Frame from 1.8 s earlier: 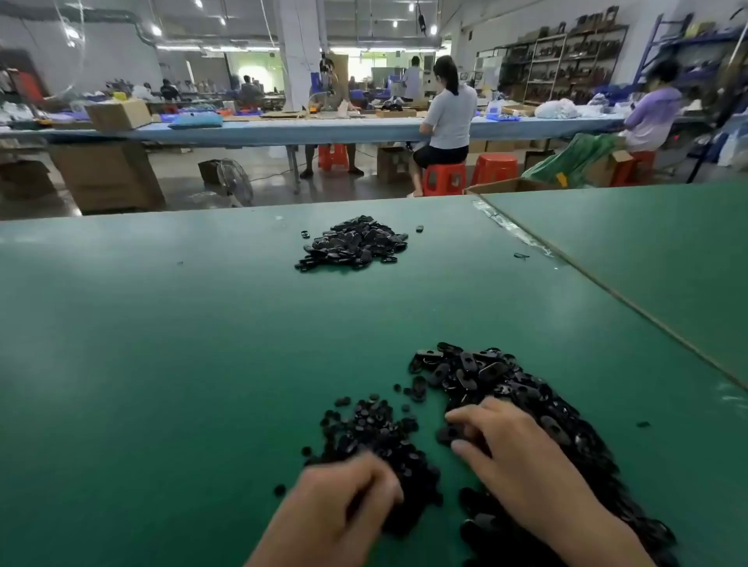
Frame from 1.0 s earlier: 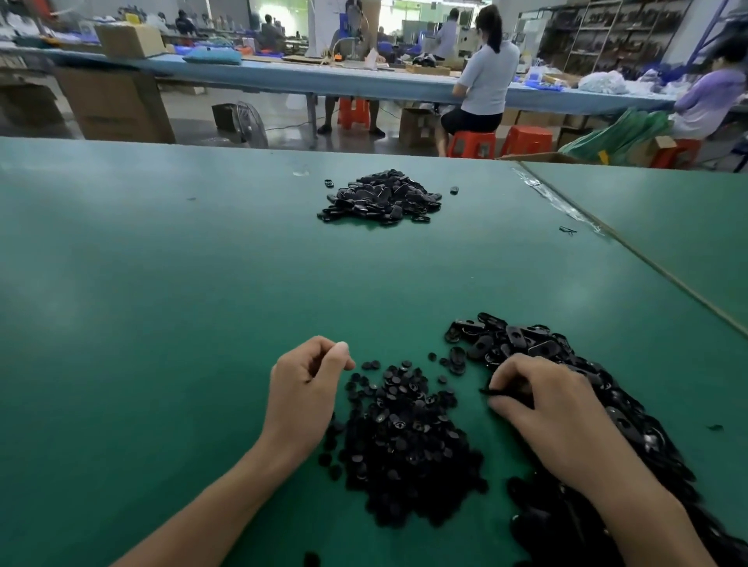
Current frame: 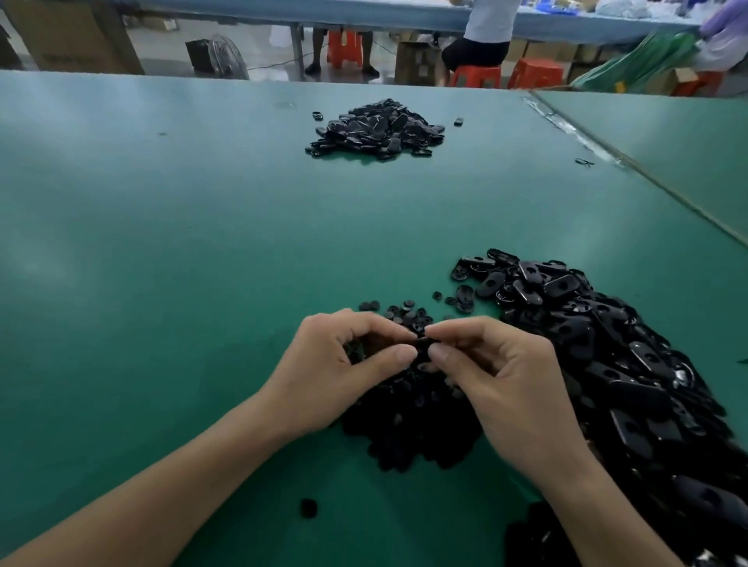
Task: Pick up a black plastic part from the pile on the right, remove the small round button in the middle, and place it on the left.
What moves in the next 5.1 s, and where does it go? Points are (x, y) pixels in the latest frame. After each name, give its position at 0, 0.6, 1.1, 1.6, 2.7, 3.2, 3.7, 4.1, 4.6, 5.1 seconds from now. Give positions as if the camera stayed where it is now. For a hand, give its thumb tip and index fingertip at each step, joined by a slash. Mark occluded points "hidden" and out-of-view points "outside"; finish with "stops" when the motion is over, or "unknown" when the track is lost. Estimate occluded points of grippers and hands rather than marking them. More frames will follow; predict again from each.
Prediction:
black oval plastic part: (423, 347) (376, 300) (362, 292) (357, 297) (359, 319) (363, 333) (366, 337) (360, 336) (360, 331) (364, 330)
left hand: (412, 350)/(413, 339) (370, 303)/(373, 294) (350, 295)/(354, 283) (342, 303)/(349, 287) (349, 334)/(355, 313) (367, 350)/(373, 321) (370, 349)/(378, 321) (373, 347)/(369, 326) (370, 348)/(365, 327) (369, 347)/(372, 321)
right hand: (429, 352)/(424, 335) (425, 373)/(421, 360) (426, 370)/(426, 368) (439, 362)/(437, 354) (445, 349)/(430, 343) (378, 343)/(368, 331) (382, 347)/(374, 342) (380, 345)/(359, 334) (381, 341)/(368, 328) (380, 345)/(374, 341)

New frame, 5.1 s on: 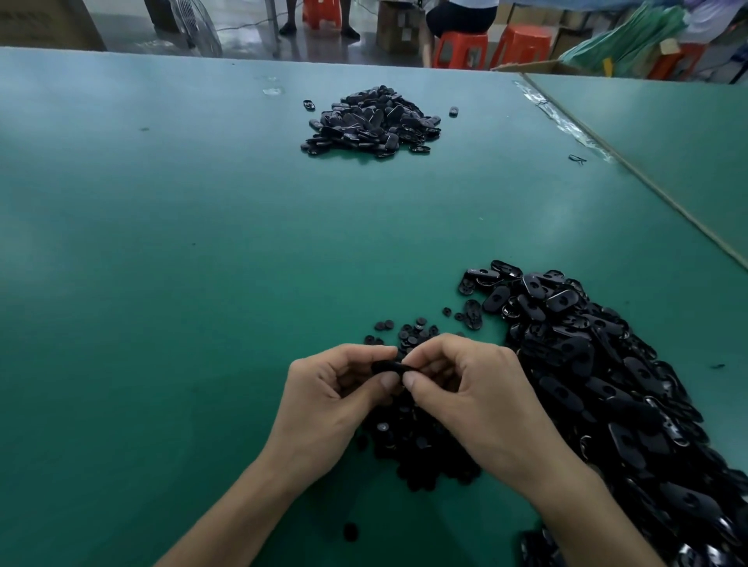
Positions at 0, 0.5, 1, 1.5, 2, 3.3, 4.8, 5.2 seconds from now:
black oval plastic part: (393, 367) (390, 369) (312, 316) (297, 321) stops
black oval plastic part: (472, 313) (472, 313) (469, 315) (480, 313) (391, 355) (361, 342) (371, 356) (375, 353)
left hand: (396, 381)/(396, 353) (393, 380)/(390, 363) (313, 316)/(310, 297) (305, 326)/(286, 295) (387, 360)/(388, 346) (345, 339)/(352, 326) (369, 361)/(375, 335) (373, 366)/(378, 338)
right hand: (405, 377)/(401, 375) (404, 376)/(398, 371) (465, 311)/(461, 292) (490, 316)/(476, 302) (404, 370)/(401, 347) (409, 381)/(412, 382) (393, 355)/(383, 349) (384, 356)/(390, 354)

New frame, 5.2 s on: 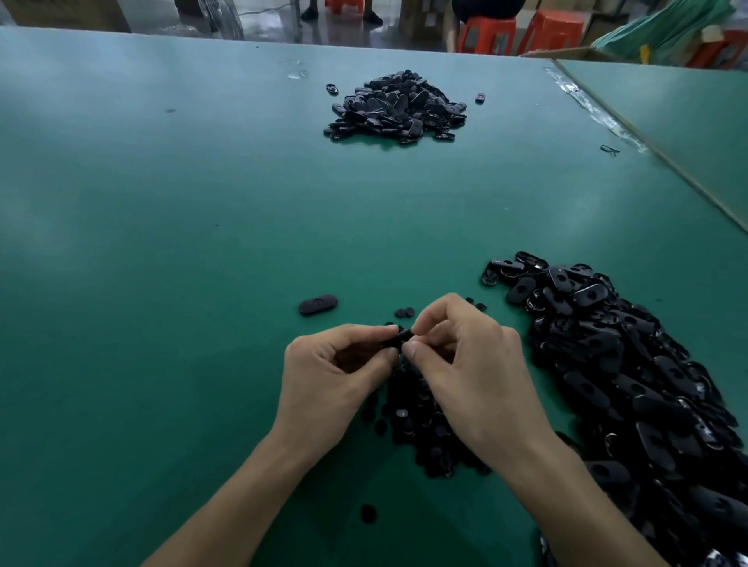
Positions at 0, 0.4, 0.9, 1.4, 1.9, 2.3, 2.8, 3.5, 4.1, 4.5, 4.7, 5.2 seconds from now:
black oval plastic part: (400, 339) (402, 344) (394, 339) (397, 339) (399, 345) (340, 301) (320, 302) stops
black oval plastic part: (521, 291) (521, 291) (521, 291) (521, 291) (521, 291) (513, 281) (512, 296) (413, 337) (403, 346) (386, 333) (376, 324) (363, 311)
left hand: (396, 352)/(401, 324) (398, 358)/(407, 338) (394, 345)/(395, 335) (399, 354)/(395, 327) (403, 357)/(401, 339) (336, 304)/(332, 281) (320, 301)/(312, 288) (406, 346)/(404, 326) (390, 340)/(391, 338) (396, 345)/(391, 334) (376, 321)/(380, 324) (378, 328)/(372, 286)
right hand: (406, 343)/(413, 341) (410, 346)/(422, 356) (410, 343)/(396, 330) (409, 343)/(400, 339) (413, 349)/(404, 344) (504, 279)/(495, 259) (503, 299)/(506, 285) (422, 348)/(406, 336) (415, 347)/(410, 340) (407, 341)/(401, 339) (430, 348)/(421, 344) (421, 373)/(433, 377)

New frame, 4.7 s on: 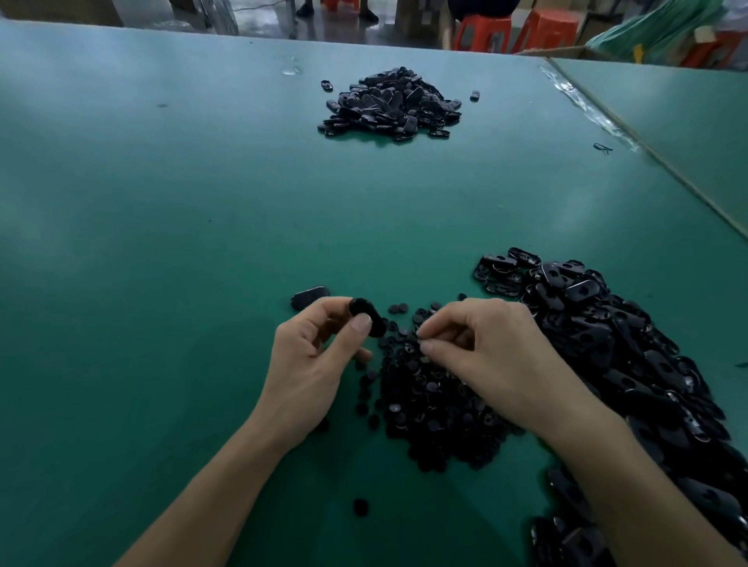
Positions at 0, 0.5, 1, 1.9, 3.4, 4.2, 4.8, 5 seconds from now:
black oval plastic part: (367, 317) (354, 305) (386, 328) (381, 335) (380, 341) (383, 339) (385, 347) (347, 310)
left hand: (368, 316)/(372, 318) (371, 323)/(365, 281) (374, 332)/(382, 315) (385, 344)/(393, 314) (391, 347)/(388, 333) (389, 354)/(385, 332) (388, 353)/(389, 337) (345, 315)/(347, 296)
right hand: (422, 343)/(414, 339) (413, 367)/(425, 371) (423, 332)/(413, 333) (396, 337)/(387, 331) (395, 336)/(397, 344) (398, 342)/(392, 338) (400, 346)/(389, 343) (479, 277)/(470, 263)

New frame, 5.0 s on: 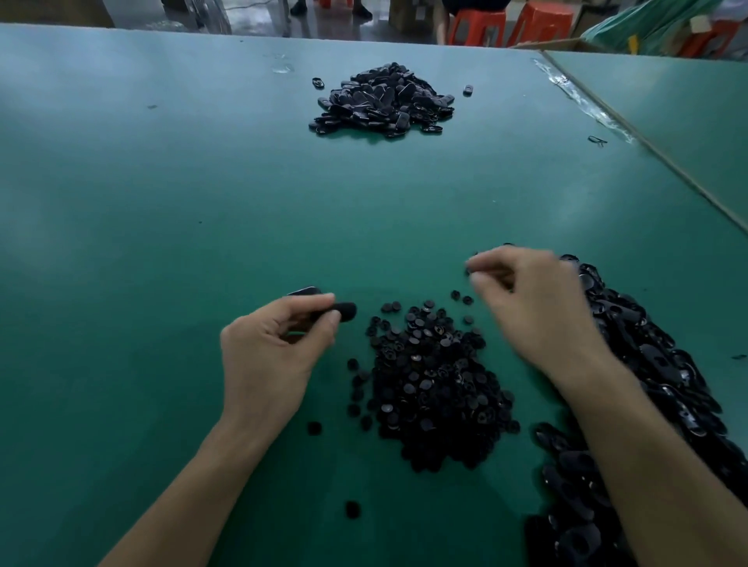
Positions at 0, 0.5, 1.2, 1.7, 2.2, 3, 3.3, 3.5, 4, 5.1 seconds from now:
black oval plastic part: (335, 311) (309, 310) (303, 308) stops
black oval plastic part: hidden (534, 272) (437, 304) (382, 332) (376, 332) (372, 332) (376, 330) (375, 332) (374, 326) (371, 323)
left hand: (336, 315)/(337, 296) (306, 303)/(298, 288) (382, 334)/(379, 302) (380, 341)/(372, 319) (376, 340)/(374, 322) (357, 321)/(360, 307) (360, 322)/(365, 311) (362, 325)/(368, 320) (363, 330)/(366, 317) (361, 329)/(360, 317)
right hand: (471, 274)/(463, 260) (539, 277)/(536, 271) (432, 317)/(431, 309) (379, 358)/(382, 331) (384, 354)/(372, 335) (514, 316)/(514, 305) (394, 331)/(394, 320) (383, 336)/(378, 332) (410, 347)/(415, 351) (410, 347)/(408, 360)

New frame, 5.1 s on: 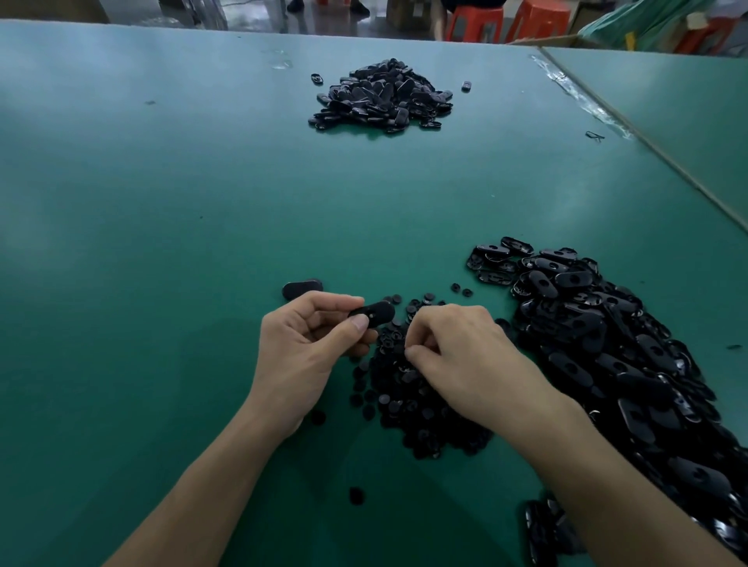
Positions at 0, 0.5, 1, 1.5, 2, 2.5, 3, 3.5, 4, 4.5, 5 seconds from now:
black oval plastic part: (373, 314) (384, 325) (378, 323) (381, 322) (380, 324) (377, 325) (366, 323) (380, 333) (381, 332) (382, 337) (309, 301)
left hand: (363, 320)/(362, 308) (374, 332)/(373, 317) (369, 328)/(370, 314) (371, 329)/(372, 313) (377, 332)/(374, 317) (383, 337)/(377, 318) (378, 331)/(370, 320) (385, 339)/(380, 326) (384, 345)/(380, 325) (386, 344)/(384, 330) (318, 301)/(317, 281)
right hand: (411, 338)/(410, 350) (402, 330)/(403, 315) (402, 326)/(408, 314) (410, 324)/(405, 313) (393, 325)/(397, 323) (387, 330)/(389, 330) (384, 333)/(369, 323) (389, 341)/(380, 330) (392, 337)/(389, 331) (402, 340)/(389, 330) (486, 329)/(490, 318)

